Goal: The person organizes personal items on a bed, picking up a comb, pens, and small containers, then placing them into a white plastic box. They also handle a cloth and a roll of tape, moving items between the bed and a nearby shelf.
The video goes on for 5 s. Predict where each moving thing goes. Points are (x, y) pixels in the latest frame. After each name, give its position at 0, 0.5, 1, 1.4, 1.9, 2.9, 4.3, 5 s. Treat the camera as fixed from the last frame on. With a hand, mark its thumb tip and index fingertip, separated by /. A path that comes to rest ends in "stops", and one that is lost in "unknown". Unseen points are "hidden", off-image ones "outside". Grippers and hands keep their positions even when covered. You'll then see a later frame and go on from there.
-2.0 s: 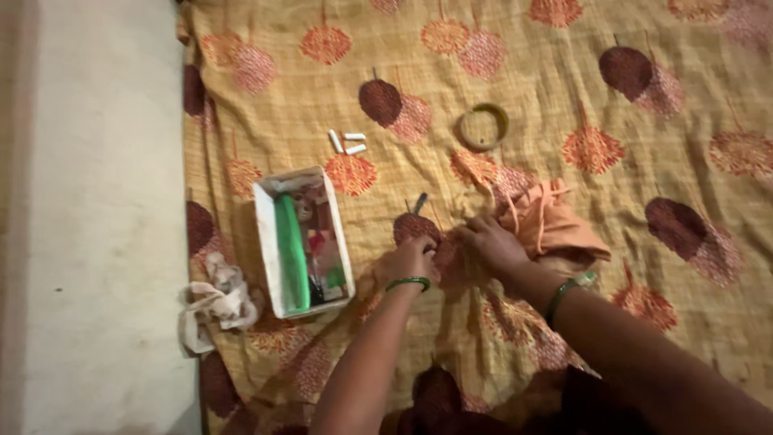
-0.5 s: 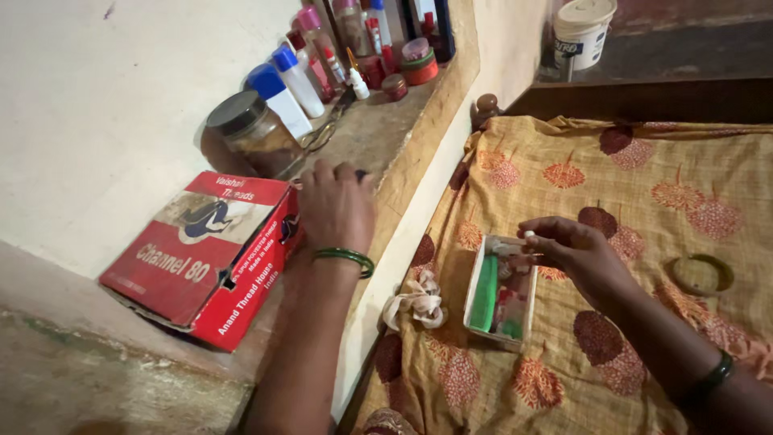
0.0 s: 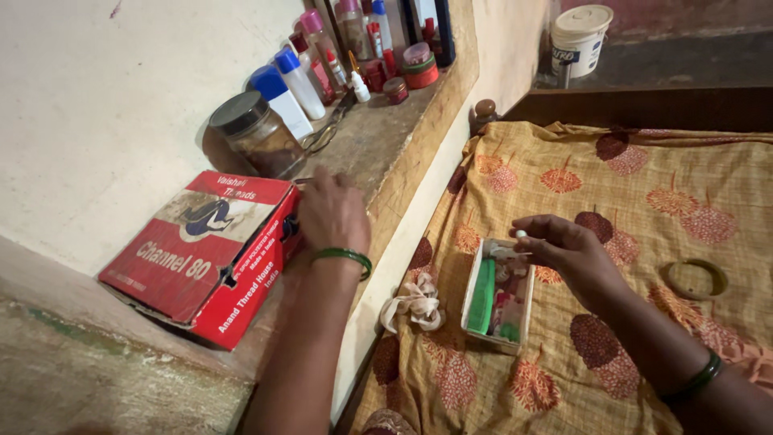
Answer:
small dark hair clip: (601, 331) (601, 331) (601, 331) (601, 331) (601, 331) (601, 331) (558, 291) hidden
small white cap-like piece: (521, 234) (505, 226) (408, 206) (341, 193) hidden hidden hidden hidden
left hand: (351, 192)/(340, 185) (496, 244)/(502, 216) (325, 190)/(330, 189) (328, 191)/(335, 193) (338, 189)/(339, 189) (559, 304)/(561, 303) (557, 298)/(554, 295) (522, 320)/(521, 316)
right hand: (526, 240)/(516, 229) (512, 222)/(492, 212) (507, 226)/(488, 221) (508, 229)/(489, 224) (510, 231)/(493, 227) (633, 374)/(630, 357) (629, 390)/(616, 354) (614, 365)/(609, 340)

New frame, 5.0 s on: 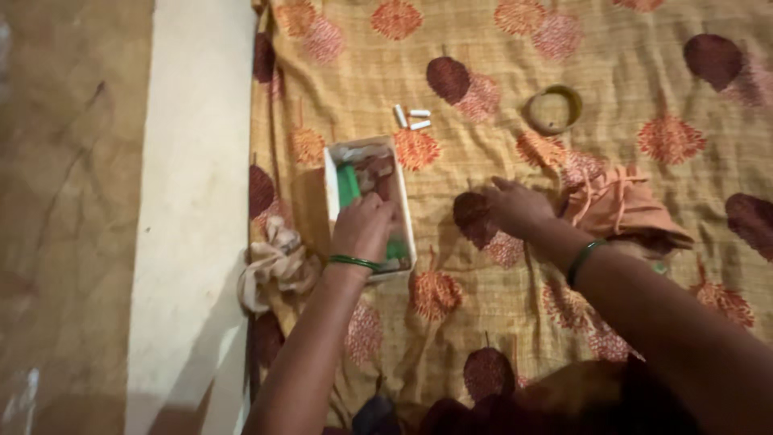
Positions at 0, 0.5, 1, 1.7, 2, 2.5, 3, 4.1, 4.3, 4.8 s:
bunch of small white tubes: (412, 117) (415, 114) (416, 118) (418, 129) (396, 145) (383, 127) (335, 119) outside hidden hidden
left hand: (393, 223)/(391, 217) (403, 114)/(402, 102) (417, 132)/(418, 125) (432, 123)/(430, 118) (409, 134)/(406, 125) (392, 123)/(392, 113) (346, 109)/(349, 106) outside outside outside
right hand: (495, 217)/(486, 190) (489, 215)/(480, 186) (481, 219)/(472, 188) (450, 114)/(425, 114) (437, 139)/(423, 123) (439, 114)/(432, 101) (385, 123)/(378, 117) (336, 149)/(329, 143) (335, 157)/(326, 148) (344, 164)/(339, 164)

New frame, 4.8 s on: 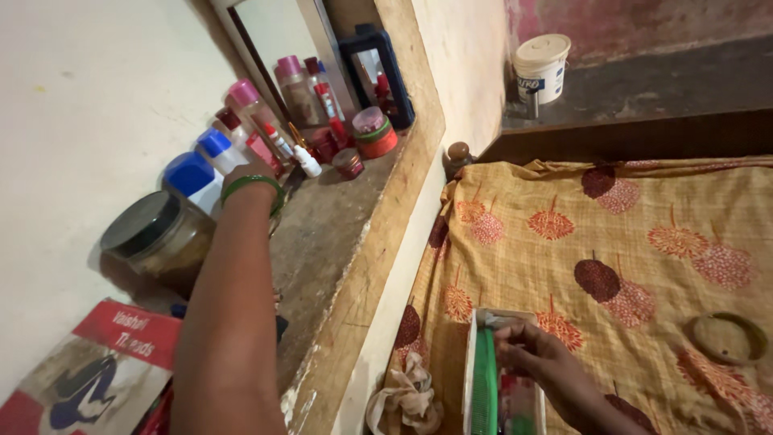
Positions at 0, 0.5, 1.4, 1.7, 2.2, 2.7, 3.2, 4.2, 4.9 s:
left hand: (263, 172)/(242, 149) (259, 174)/(248, 162) (260, 184)/(257, 181) (263, 189)/(260, 182) (273, 170)/(266, 167) (262, 171)/(248, 160) (261, 157)/(252, 150) outside/(666, 433) outside
right hand: (505, 346)/(499, 344) (503, 345)/(499, 344) (507, 349)/(501, 348) (509, 349)/(501, 348) (505, 350)/(500, 348) (506, 349)/(499, 348) (508, 346)/(502, 346) outside outside

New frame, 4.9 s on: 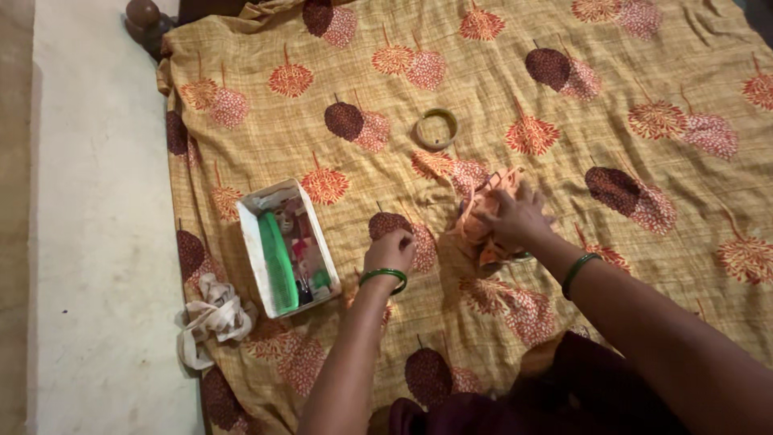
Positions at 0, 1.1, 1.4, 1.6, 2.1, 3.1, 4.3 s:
roll of tape: (436, 128) (413, 159) (426, 186) (428, 197) (424, 215) (395, 180) outside
left hand: (415, 244)/(411, 241) (410, 229)/(398, 224) (410, 190)/(404, 162) (412, 196)/(412, 176) (408, 198)/(413, 183) (381, 196)/(382, 187) (402, 237)/(389, 224)
right hand: (477, 217)/(491, 194) (440, 149)/(432, 153) (455, 166)/(441, 173) (452, 187)/(448, 171) (491, 248)/(467, 217) (414, 202)/(409, 197) outside

